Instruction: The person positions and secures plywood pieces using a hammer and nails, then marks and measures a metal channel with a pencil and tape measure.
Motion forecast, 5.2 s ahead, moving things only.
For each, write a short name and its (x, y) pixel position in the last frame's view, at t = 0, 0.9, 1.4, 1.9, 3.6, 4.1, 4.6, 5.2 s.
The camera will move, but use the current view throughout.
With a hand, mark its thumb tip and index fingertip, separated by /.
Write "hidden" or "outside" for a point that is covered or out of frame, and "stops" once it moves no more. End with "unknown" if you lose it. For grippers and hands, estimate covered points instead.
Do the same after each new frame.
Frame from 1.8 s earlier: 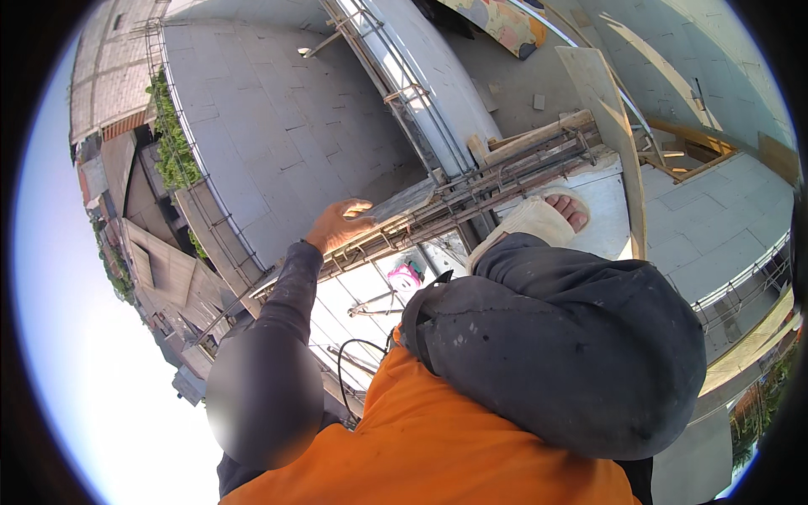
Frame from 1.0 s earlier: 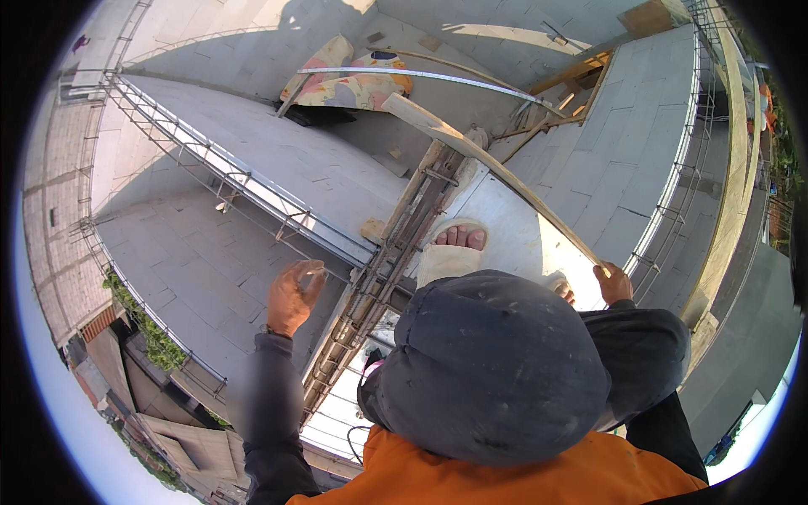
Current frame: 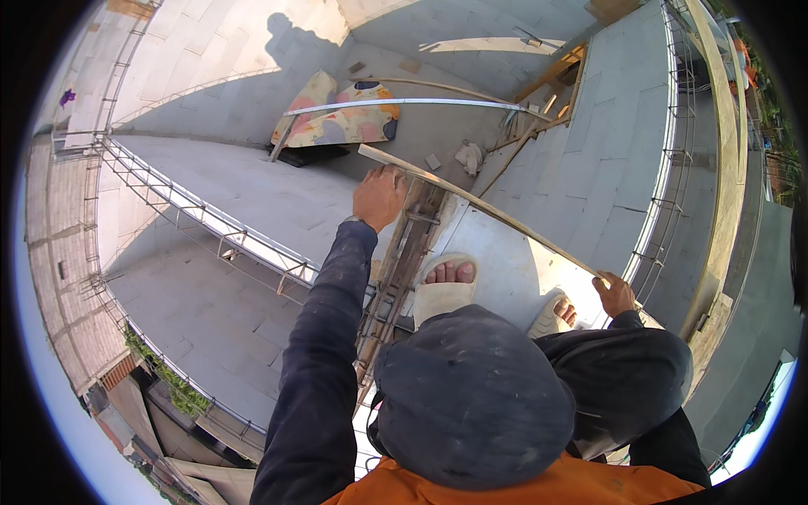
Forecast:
left hand: (401, 181)/(395, 175) (399, 186)/(398, 185) (393, 192)/(397, 193) (372, 150)/(365, 146) (562, 314)/(564, 281) (585, 379)/(579, 360) outside/(556, 485) unknown
right hand: (596, 280)/(601, 273) (595, 280)/(601, 273) (592, 286)/(597, 278) (588, 284)/(594, 276) (631, 454)/(671, 403) (668, 468)/(651, 427) outside/(526, 500) outside

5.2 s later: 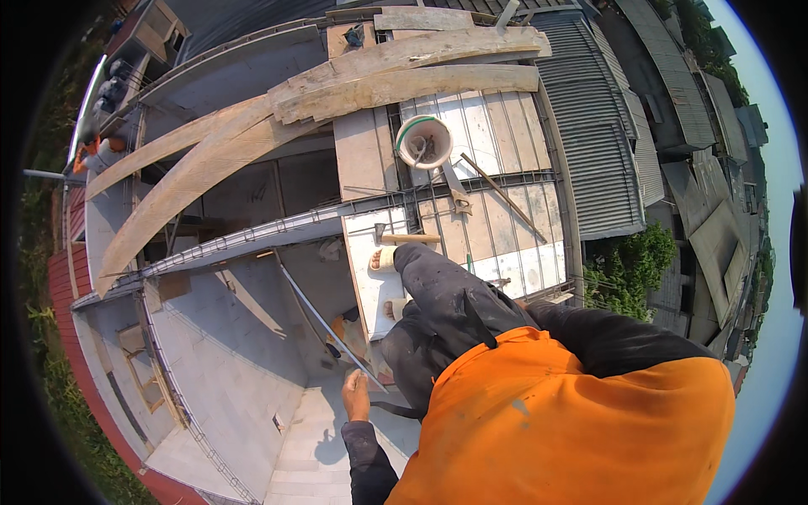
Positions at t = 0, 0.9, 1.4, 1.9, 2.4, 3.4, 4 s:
left hand: (363, 374)/(360, 369) (365, 410)/(365, 408) (345, 297)/(339, 299) (372, 265)/(364, 271) (349, 211)/(347, 218) (326, 145)/(325, 153) (407, 114)/(388, 128)
right hand: (507, 306)/(518, 309) (536, 308)/(535, 301) (532, 201)/(535, 214) (548, 162)/(549, 174) (551, 162)/(551, 173) (545, 106)/(547, 106) (422, 31)/(423, 30)

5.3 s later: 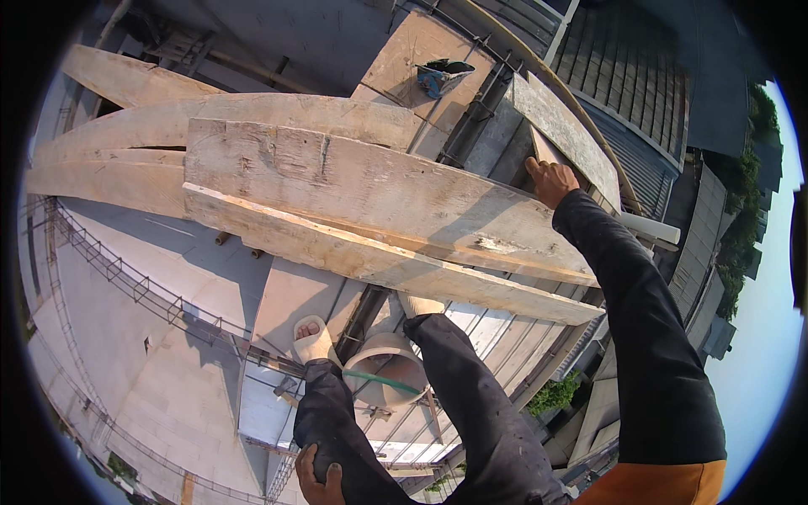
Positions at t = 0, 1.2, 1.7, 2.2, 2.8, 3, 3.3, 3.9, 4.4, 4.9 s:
small square plywood panel: (550, 154) (585, 323) (548, 340) (561, 349) (573, 279) (554, 267) (560, 264) (612, 270) outside outside
left hand: (337, 469)/(316, 450) (283, 495)/(276, 472) outside outside outside outside/(453, 504) outside outside outside outside
right hand: (540, 177)/(531, 163) (631, 385)/(639, 372) (607, 383)/(611, 372) (600, 390)/(601, 388) (640, 316)/(637, 306) (631, 306)/(629, 294) (643, 291)/(641, 278) (675, 312)/(670, 289) unknown

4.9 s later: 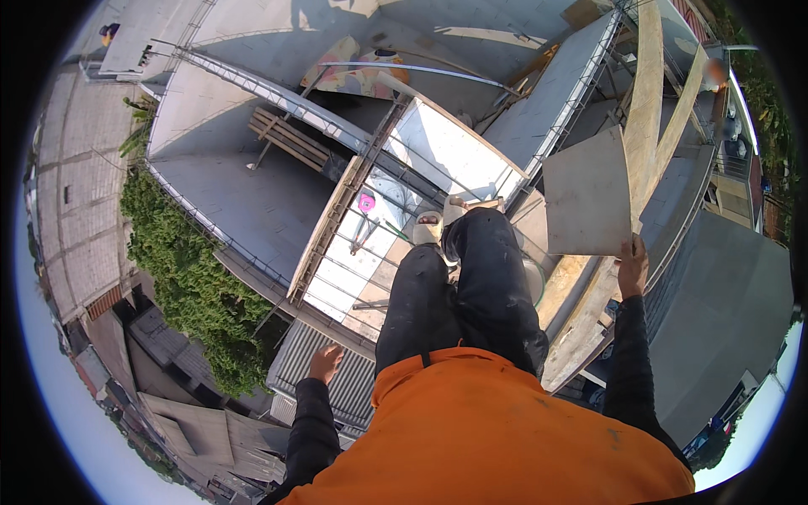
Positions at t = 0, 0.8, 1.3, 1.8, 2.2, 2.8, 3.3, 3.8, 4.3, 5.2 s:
small square plywood panel: (588, 196) (511, 125) (461, 107) (368, 82) (345, 79) (366, 96) (361, 98) (366, 96) (352, 92) (372, 95)
left hand: (338, 345)/(335, 344) (378, 148)/(371, 148) (459, 174)/(452, 127) (363, 112)/(360, 102) (340, 94)/(340, 91) (358, 106)/(359, 102) (354, 110)/(355, 104) (355, 112)/(353, 104) (340, 105)/(342, 99) (349, 103)/(340, 95)
right hand: (627, 239)/(628, 234) (592, 156)/(575, 158) (534, 108)/(524, 115) (459, 76)/(457, 89) (465, 129)/(469, 129) (469, 108)/(475, 109) (445, 91)/(450, 85) (414, 91)/(415, 80) (414, 90)/(415, 82) (385, 76)/(385, 80)

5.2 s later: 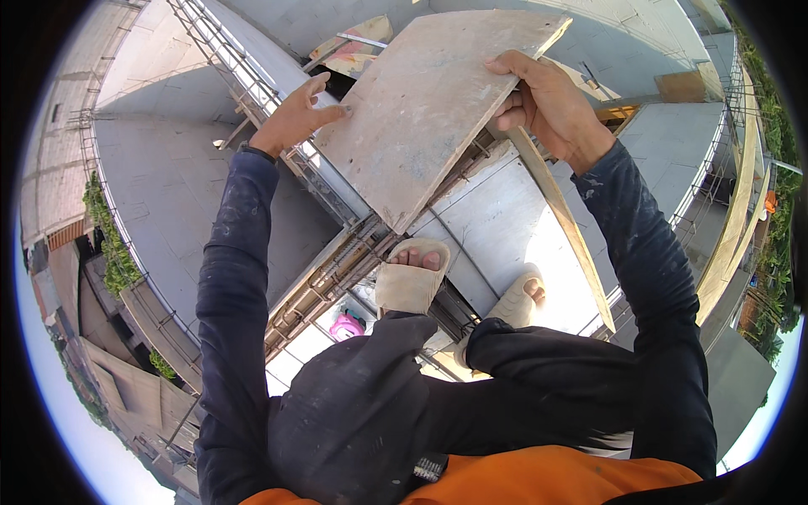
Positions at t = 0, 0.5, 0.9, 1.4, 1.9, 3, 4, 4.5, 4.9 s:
small square plywood panel: (432, 107) (419, 83) (420, 109) (449, 122) (448, 127) (449, 129) (427, 139) (440, 141) (440, 153)
left hand: (354, 108)/(338, 79) (368, 154)/(380, 102) (354, 151)/(371, 117) (385, 171)/(394, 137) (393, 172)/(403, 140) (402, 172)/(413, 143) (403, 178)/(400, 159) (422, 177)/(416, 160) (345, 178)/(348, 156)
right hand: (497, 67)/(483, 78) (461, 60)/(450, 77) (526, 66)/(543, 51) (510, 87)/(508, 57) (516, 66)/(509, 66) (497, 81)/(488, 65) (494, 64)/(490, 70) (529, 72)/(519, 86) (525, 66)/(511, 82)

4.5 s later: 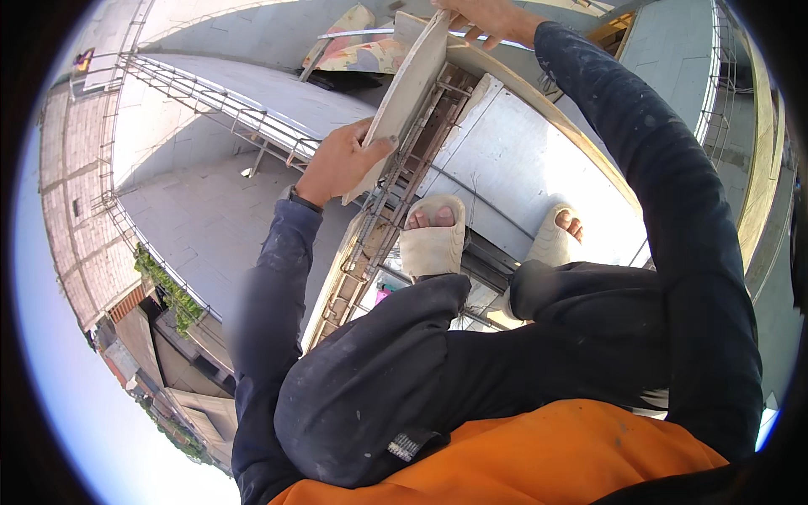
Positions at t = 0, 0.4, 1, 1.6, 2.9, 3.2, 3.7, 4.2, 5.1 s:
small square plywood panel: (404, 104) (410, 114) (423, 113) (416, 112) (401, 96) stops
white bucket with green handle: hidden hidden hidden hidden (622, 404) (610, 400) (608, 396) hidden hidden
left hand: (389, 144)/(385, 129) (323, 170)/(324, 150) (387, 205)/(375, 176) (327, 120)/(349, 103) (350, 7)/(352, 28) (351, 10)/(346, 28) (336, 26)/(333, 46) (269, 88)/(282, 86) (450, 345)/(443, 348)
right hand: (457, 3)/(462, 21) outside/(450, 21) outside/(462, 21) outside/(465, 19) (574, 364)/(585, 366) (579, 381)/(589, 381) (589, 395)/(592, 401) (617, 367)/(626, 372) (474, 106)/(511, 108)

